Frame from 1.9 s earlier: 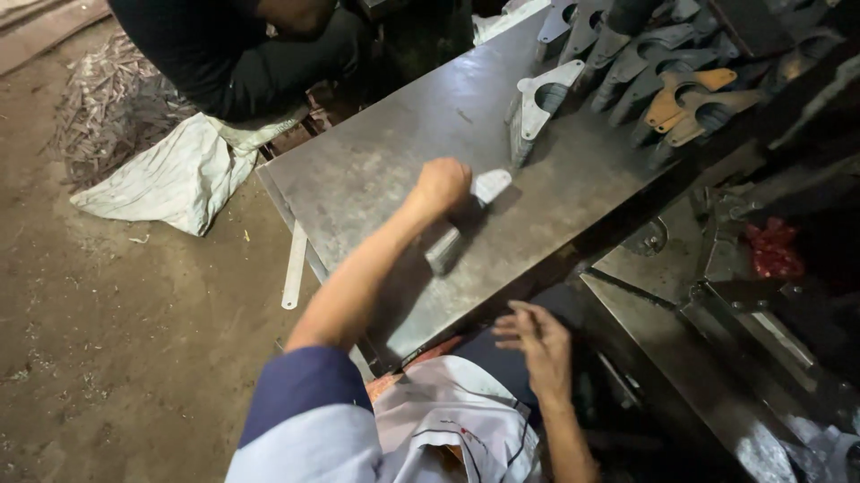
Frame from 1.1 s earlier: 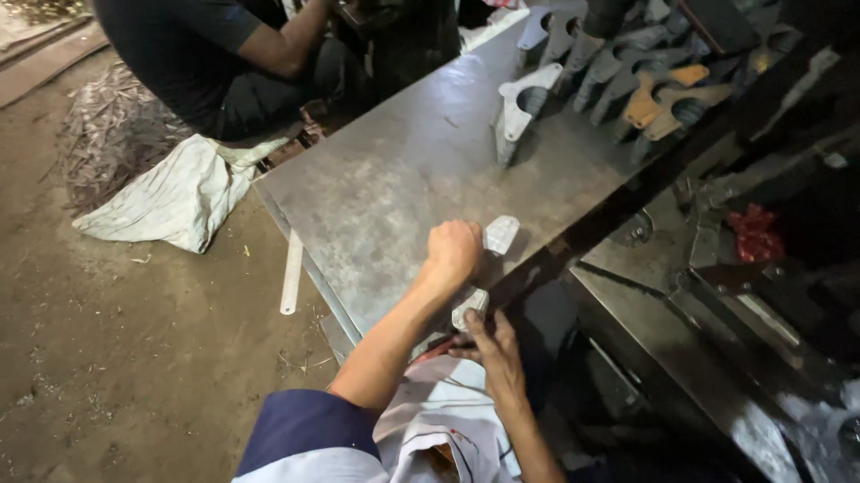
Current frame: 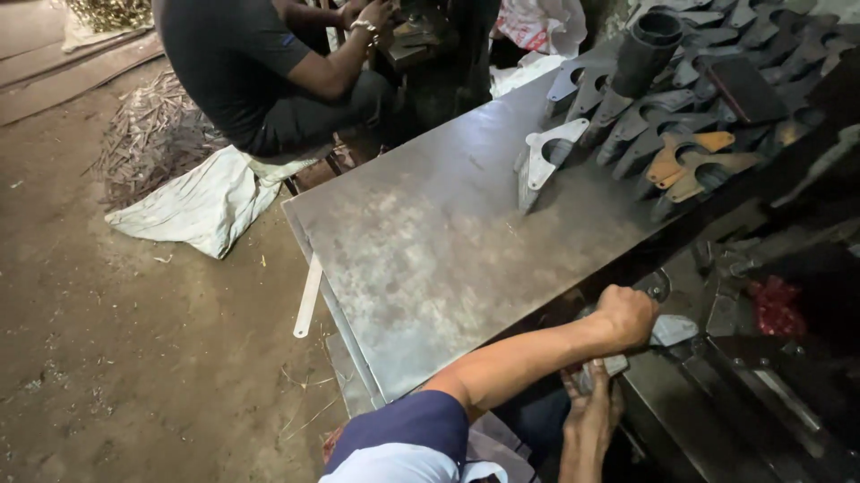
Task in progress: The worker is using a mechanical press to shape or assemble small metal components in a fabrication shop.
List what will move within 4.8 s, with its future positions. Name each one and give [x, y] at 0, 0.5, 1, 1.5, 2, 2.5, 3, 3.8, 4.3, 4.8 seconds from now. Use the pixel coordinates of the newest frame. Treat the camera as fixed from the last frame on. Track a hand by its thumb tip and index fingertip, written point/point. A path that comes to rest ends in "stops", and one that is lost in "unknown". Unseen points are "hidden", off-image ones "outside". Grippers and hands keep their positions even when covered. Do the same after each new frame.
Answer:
stack of flat metal brackets: [634, 341] [634, 339] [645, 340] [650, 333] [636, 318] [641, 317] [645, 321] [662, 331] stops
notched metal bracket: hidden hidden hidden hidden hidden hidden hidden [705, 387] [709, 420] [715, 421]
left hand: [640, 327]/[638, 321] [642, 324]/[640, 321] [648, 322]/[645, 317] [659, 314]/[654, 310] [619, 305]/[614, 281] [627, 324]/[626, 288] [636, 320]/[632, 289] [711, 373]/[686, 356] [708, 400]/[683, 410] [671, 439]/[660, 439]
right hand: [598, 362]/[600, 354] [591, 378]/[578, 367] [597, 373]/[590, 360] [586, 390]/[583, 375] [599, 361]/[615, 344] [590, 350]/[628, 346] [597, 359]/[639, 351] [677, 461]/[632, 427] [715, 453]/[678, 449] [727, 453]/[684, 445]

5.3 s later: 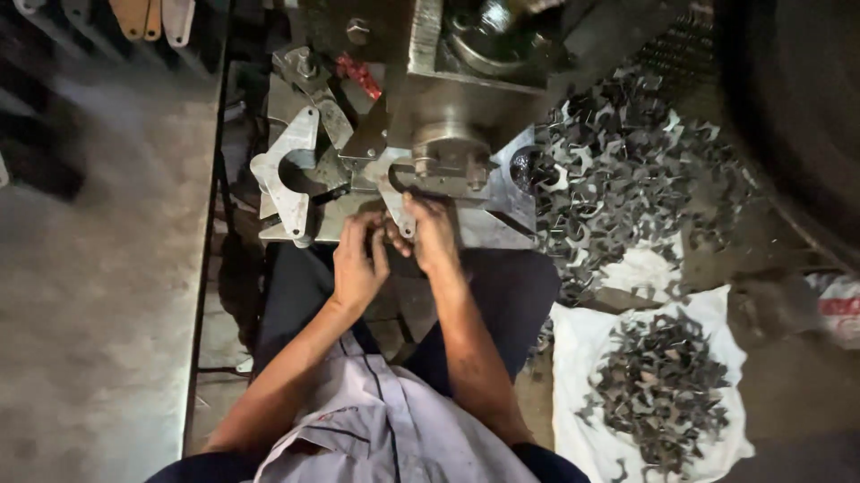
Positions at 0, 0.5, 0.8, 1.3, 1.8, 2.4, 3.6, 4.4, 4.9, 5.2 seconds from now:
notched metal bracket: [388, 190] [401, 184] [401, 216] [424, 204] [434, 190] hidden hidden hidden hidden hidden
notched metal bracket: [273, 173] [273, 173] [273, 173] [273, 173] [285, 177] [379, 199] [400, 206] [417, 198] [442, 198] hidden
notched metal bracket: hidden hidden hidden hidden hidden [267, 177] [267, 177] [267, 177] [273, 158] [370, 219]
left hand: [377, 234]/[375, 218] [375, 197]/[379, 175] [378, 212]/[380, 190] [283, 184]/[256, 166] [277, 165]/[249, 181] [372, 179]/[370, 206] [380, 182]/[386, 189] [326, 227]/[300, 172] [282, 157]/[257, 166] [371, 207]/[369, 224]
right hand: [410, 195]/[394, 211] [458, 196]/[432, 180] [418, 230]/[404, 233] [446, 225]/[433, 214] [469, 196]/[476, 184] [425, 236]/[411, 238] [456, 217]/[433, 199] [442, 219]/[453, 197] [449, 220]/[462, 202] [584, 207]/[551, 198]

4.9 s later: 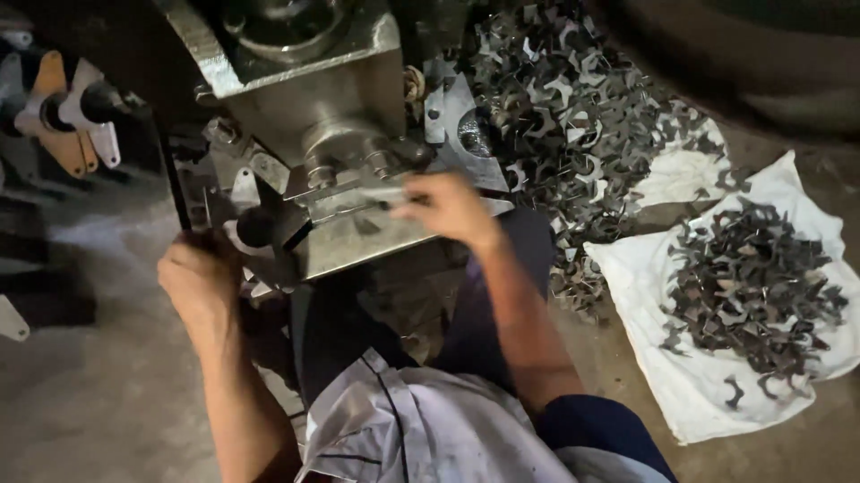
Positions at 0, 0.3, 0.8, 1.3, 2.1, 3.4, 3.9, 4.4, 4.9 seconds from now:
notched metal bracket: [235, 225] [345, 241] [354, 221] [362, 200] [369, 224] hidden hidden hidden hidden
notched metal bracket: hidden hidden hidden hidden hidden [331, 226] [333, 222] [352, 226] [357, 221]
left hand: [220, 228]/[203, 245] [317, 237]/[324, 252] [309, 205]/[320, 230] [347, 239]/[329, 213] [323, 261]/[323, 249] [321, 213]/[323, 240] [333, 268]/[316, 264] [320, 213]/[323, 214] [351, 263]/[355, 251]
right hand: [396, 216]/[403, 194] [525, 144]/[494, 149] [350, 229]/[348, 240] [384, 202]/[376, 211] [390, 230]/[381, 229] [366, 242]/[363, 249] [377, 211]/[364, 233] [406, 215]/[381, 210] [400, 233]/[377, 229]

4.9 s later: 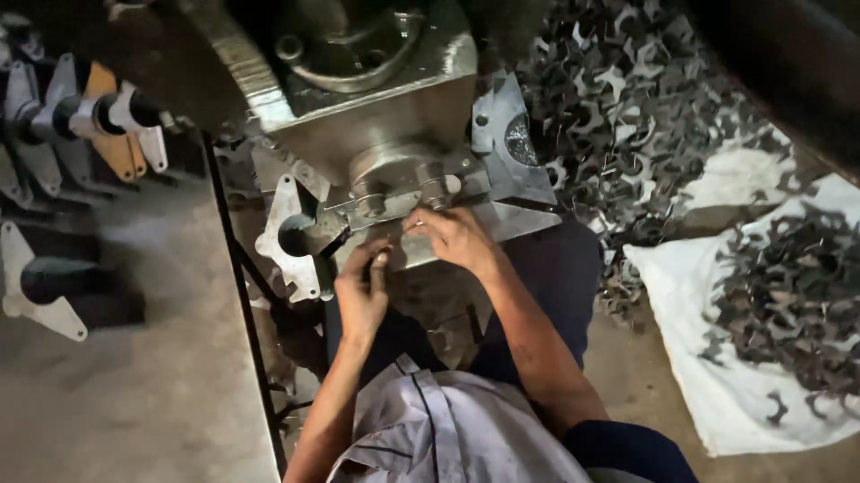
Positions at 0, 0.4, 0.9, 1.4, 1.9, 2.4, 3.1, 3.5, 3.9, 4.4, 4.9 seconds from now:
notched metal bracket: [390, 215] [393, 207] [448, 194] hidden hidden hidden hidden hidden hidden hidden hidden
notched metal bracket: [274, 240] [278, 223] [285, 236] [374, 214] [377, 200] [391, 205] [394, 206] [387, 206] [547, 138] hidden hidden
notched metal bracket: hidden hidden hidden [269, 229] [269, 229] [269, 229] [269, 229] [268, 235] [300, 240] [368, 220] [367, 200]
left hand: [381, 256]/[386, 244] [279, 223]/[239, 216] [287, 236]/[272, 237] [356, 201]/[359, 229] [361, 254]/[351, 250] [363, 203]/[360, 205] [364, 242]/[365, 234] [272, 233]/[249, 250] [295, 235]/[280, 241] [351, 201]/[356, 214] [374, 252]/[354, 240]
right hand: [431, 230]/[410, 224] [418, 216]/[437, 171] [469, 197]/[464, 190] [392, 238]/[390, 246] [404, 199]/[379, 226] [435, 194]/[402, 183] [424, 216]/[419, 212] [427, 194]/[433, 169] [561, 144]/[558, 135] [390, 243]/[389, 254] [433, 197]/[397, 228]

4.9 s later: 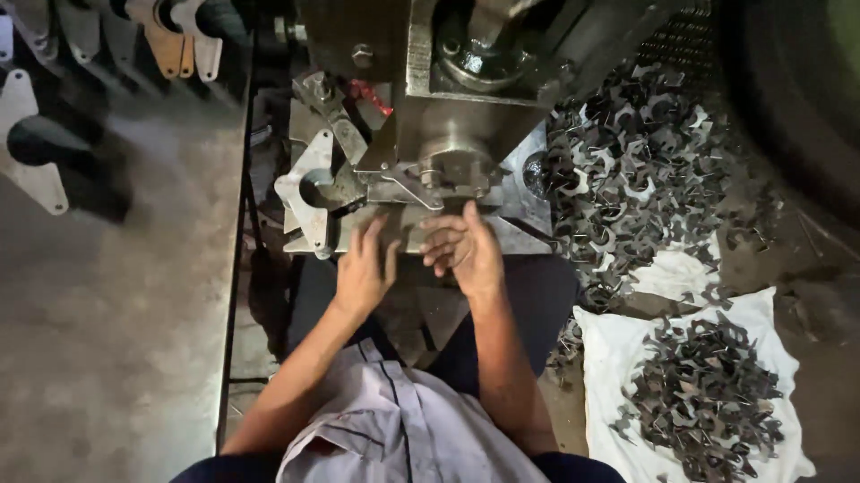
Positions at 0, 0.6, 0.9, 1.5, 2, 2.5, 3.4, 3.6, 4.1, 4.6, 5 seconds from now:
notched metal bracket: [410, 192] [433, 211] [425, 214] [446, 191] hidden hidden hidden hidden hidden hidden hidden
notched metal bracket: [294, 189] [294, 189] [294, 189] [302, 184] [297, 188] [358, 215] [398, 199] [413, 188] [414, 226] [423, 219] [421, 215]
left hand: [396, 243]/[383, 226] [405, 219]/[411, 208] [384, 236]/[388, 225] [293, 196]/[274, 205] [289, 189]/[273, 198] [348, 204]/[337, 214] [400, 249]/[396, 246] [402, 238]/[395, 217] [391, 207]/[388, 205] [419, 255]/[425, 253] [430, 272]/[433, 270]
right hand: [474, 207]/[428, 226] [444, 233]/[438, 232] [449, 231]/[441, 225] [475, 195]/[480, 186] [603, 208]/[575, 188] [403, 254]/[381, 264] [420, 205]/[409, 229] [477, 203]/[428, 222] [481, 225]/[465, 205] [453, 236]/[442, 227] [454, 236]/[439, 226]

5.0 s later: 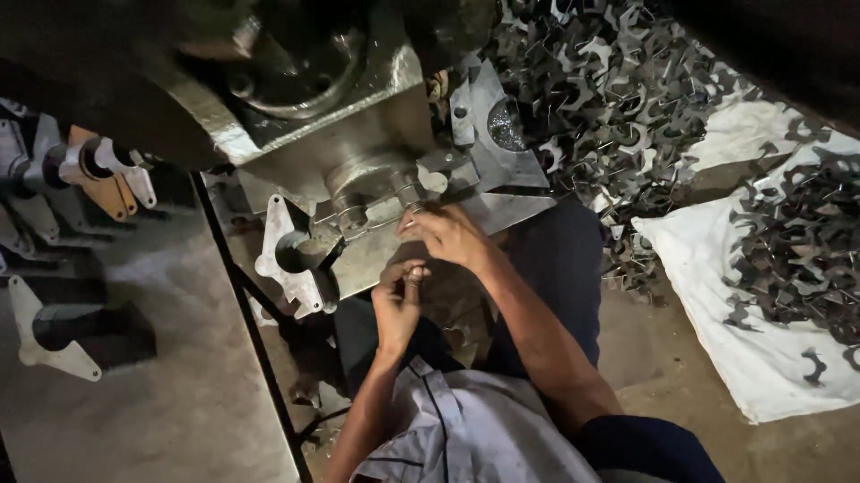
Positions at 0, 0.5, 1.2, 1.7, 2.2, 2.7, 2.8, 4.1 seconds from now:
notched metal bracket: [273, 258] [264, 247] [291, 257] [354, 206] [356, 201] [371, 192] stops
notched metal bracket: hidden hidden hidden [227, 261] [227, 261] [227, 261] [227, 261] [250, 245]
left hand: [418, 268]/[421, 264] [273, 243]/[226, 244] [276, 252]/[264, 266] [336, 216]/[348, 230] [364, 253]/[361, 249] [357, 216]/[329, 190] [355, 213]/[346, 199] [257, 254]/[244, 276]
right hand: [422, 226]/[402, 224] [420, 195]/[416, 172] [420, 227]/[405, 233] [368, 218]/[374, 239] [366, 210]/[370, 233] [395, 196]/[381, 206] [402, 184]/[381, 182] [406, 176]/[400, 162]

